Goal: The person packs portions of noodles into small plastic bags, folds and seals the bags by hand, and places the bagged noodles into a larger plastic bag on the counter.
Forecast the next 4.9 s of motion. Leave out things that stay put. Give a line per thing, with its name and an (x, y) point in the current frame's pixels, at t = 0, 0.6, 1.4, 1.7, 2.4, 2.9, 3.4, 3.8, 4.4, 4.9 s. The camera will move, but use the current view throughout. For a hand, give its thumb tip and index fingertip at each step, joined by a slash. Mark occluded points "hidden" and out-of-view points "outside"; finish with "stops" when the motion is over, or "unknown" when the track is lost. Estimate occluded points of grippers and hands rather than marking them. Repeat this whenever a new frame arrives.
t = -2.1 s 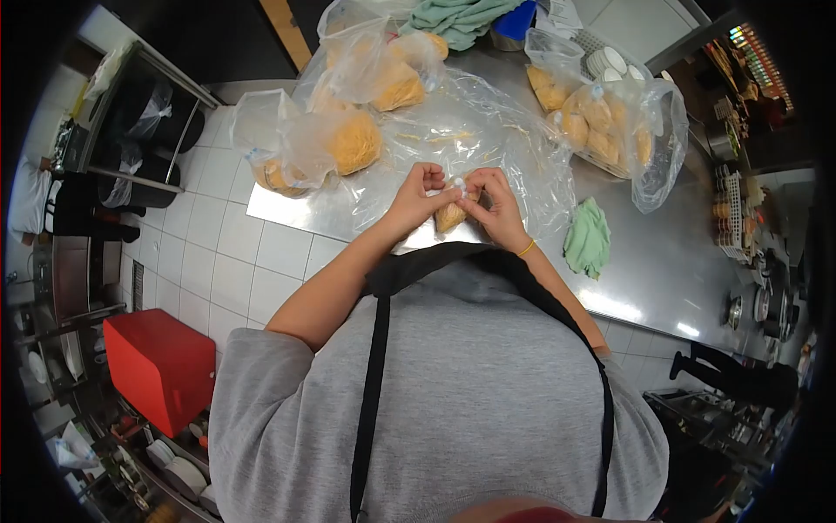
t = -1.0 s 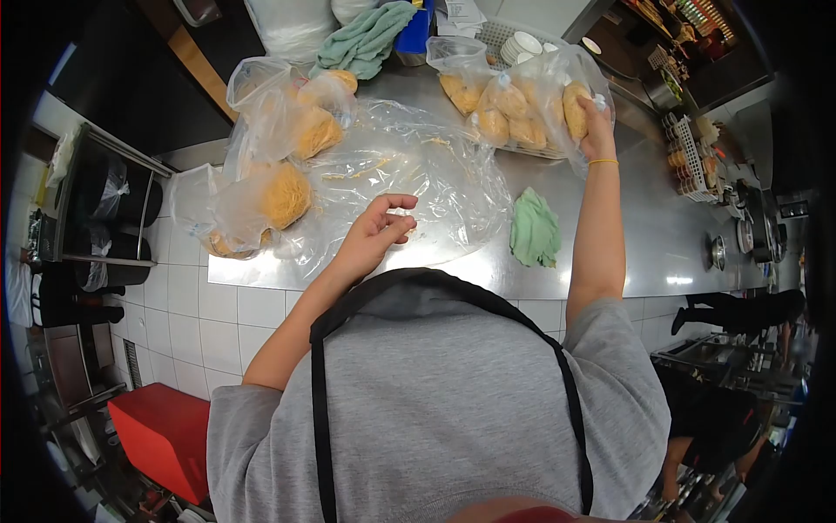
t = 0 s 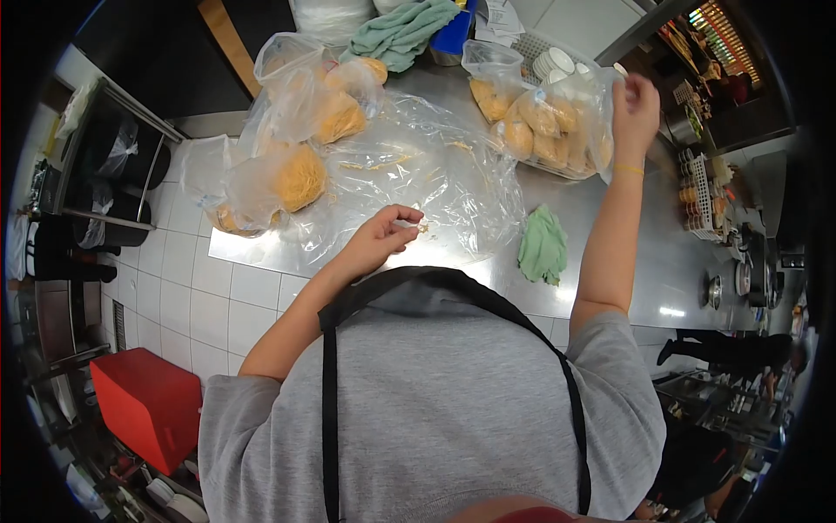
small clear bag of noodles: (491, 89) (458, 85) (387, 215) (382, 220) (377, 201) (363, 176) (392, 197) (401, 184) (400, 192) (375, 192)
left hand: (417, 232)/(420, 220) (377, 195)/(352, 158) (404, 208)/(413, 203) (393, 216)/(401, 200) (372, 181)/(388, 177) (353, 148)/(374, 147) (396, 188)/(409, 178) (398, 167)/(402, 184) (410, 157)/(433, 176) (369, 152)/(397, 166)
right hand: (610, 83)/(625, 77) (485, 60)/(481, 51) (399, 186)/(388, 178) (440, 150)/(430, 134) (453, 137)/(417, 143) (366, 216)/(389, 147) (438, 124)/(418, 106) (439, 167)/(374, 204) (431, 197)/(437, 207) (437, 181)/(430, 171)

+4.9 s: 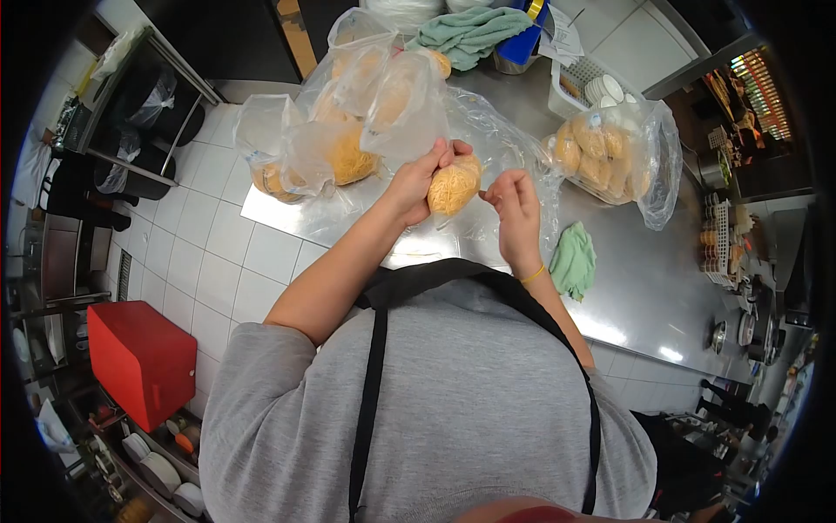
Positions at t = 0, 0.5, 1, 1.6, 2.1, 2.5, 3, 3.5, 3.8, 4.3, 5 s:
small clear bag of noodles: (447, 177) (449, 177) (463, 171) (465, 192) (467, 177) (427, 208) (420, 149) stops
open clear bag of noodles: (334, 154) (334, 154) (334, 154) (334, 154) (334, 154) (334, 154) (314, 162) (335, 164) (343, 163) (349, 169) (376, 157)
pinch of yellow noodle strands: hidden hidden hidden hidden hidden hidden hidden hidden hidden (360, 172) (524, 73)
left hand: (440, 138)/(464, 158) (444, 163)/(455, 158) (475, 179)/(458, 146) (448, 132)/(474, 116) (436, 120)/(476, 99) (454, 179)/(464, 156) (302, 169)/(294, 152) (328, 148)/(319, 127) (333, 160)/(326, 141) (344, 164)/(341, 149) (361, 162)/(359, 146)
right hand: (500, 178)/(494, 168) (470, 190)/(498, 150) (476, 161)/(485, 147) (552, 135)/(561, 120) (547, 129)/(554, 115) (427, 140)/(432, 118) (313, 147)/(321, 122) (340, 161)/(330, 155) (336, 154)/(341, 153) (349, 165)/(346, 161) (540, 69)/(529, 54)

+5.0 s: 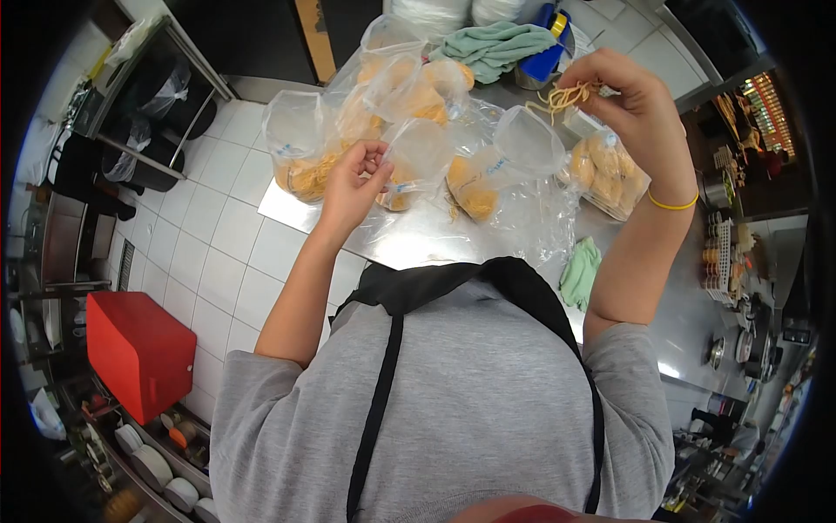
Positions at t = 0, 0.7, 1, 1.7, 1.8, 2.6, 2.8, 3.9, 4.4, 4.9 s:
small clear bag of noodles: (490, 174) (490, 174) (490, 174) (490, 174) (490, 174) (490, 174) (508, 190) (537, 195) (587, 212) (603, 185)
open clear bag of noodles: (410, 163) (391, 180) stops
open clear bag of noodles: (299, 153) (299, 153) (319, 159) (331, 163) (335, 160) (339, 149) stops
pinch of yellow noodle strands: hidden hidden hidden (335, 148) (333, 131) (553, 104) (524, 139) hidden hidden hidden
left hand: (392, 167)/(391, 151) (291, 134)/(279, 123) (298, 160)/(300, 120) (314, 168)/(321, 122) (318, 166)/(324, 121) (489, 138)/(497, 122) (506, 140)/(503, 135) (520, 162)/(522, 175) (557, 178)/(559, 185) (548, 136)/(545, 162)
right hand: (578, 95)/(571, 81) (494, 125)/(488, 113) (323, 127)/(314, 129) (338, 145)/(335, 144) (338, 128)/(334, 126) (557, 106)/(551, 91) (533, 145)/(525, 126) (517, 132)/(500, 107) (623, 109)/(613, 127) (584, 170)/(516, 168)

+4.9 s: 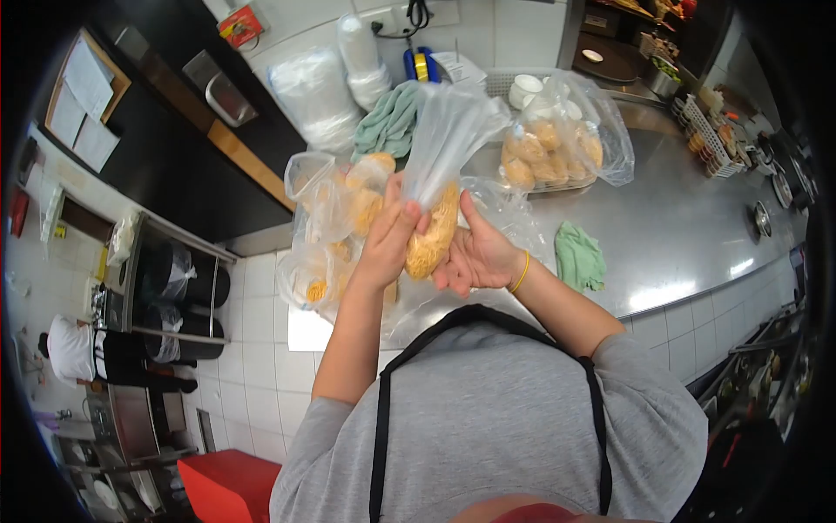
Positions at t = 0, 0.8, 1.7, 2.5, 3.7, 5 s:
small clear bag of noodles: (432, 220) (474, 226) (454, 224) (447, 255) (472, 237) (481, 282)
left hand: (406, 200)/(426, 215) (438, 208)/(453, 222) (419, 202)/(438, 215) (433, 224)/(443, 222) (450, 228)/(452, 233) (479, 279)/(481, 268)
right hand: (473, 191)/(414, 233) (478, 211)/(473, 184) (467, 240)/(477, 195) (458, 286)/(444, 264) (458, 260)/(460, 275) (491, 273)/(485, 260)

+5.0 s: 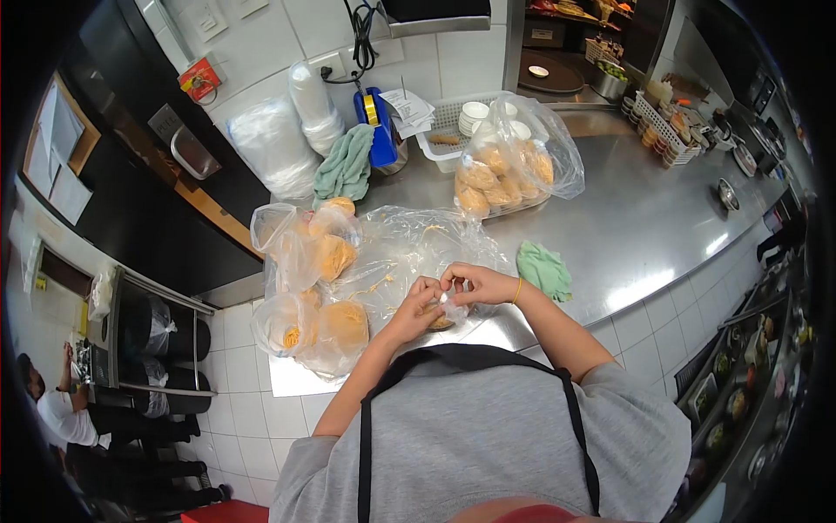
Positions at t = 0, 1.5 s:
left hand: (444, 310)/(444, 299) (423, 294)/(421, 289)
right hand: (453, 303)/(447, 291) (432, 303)/(433, 293)

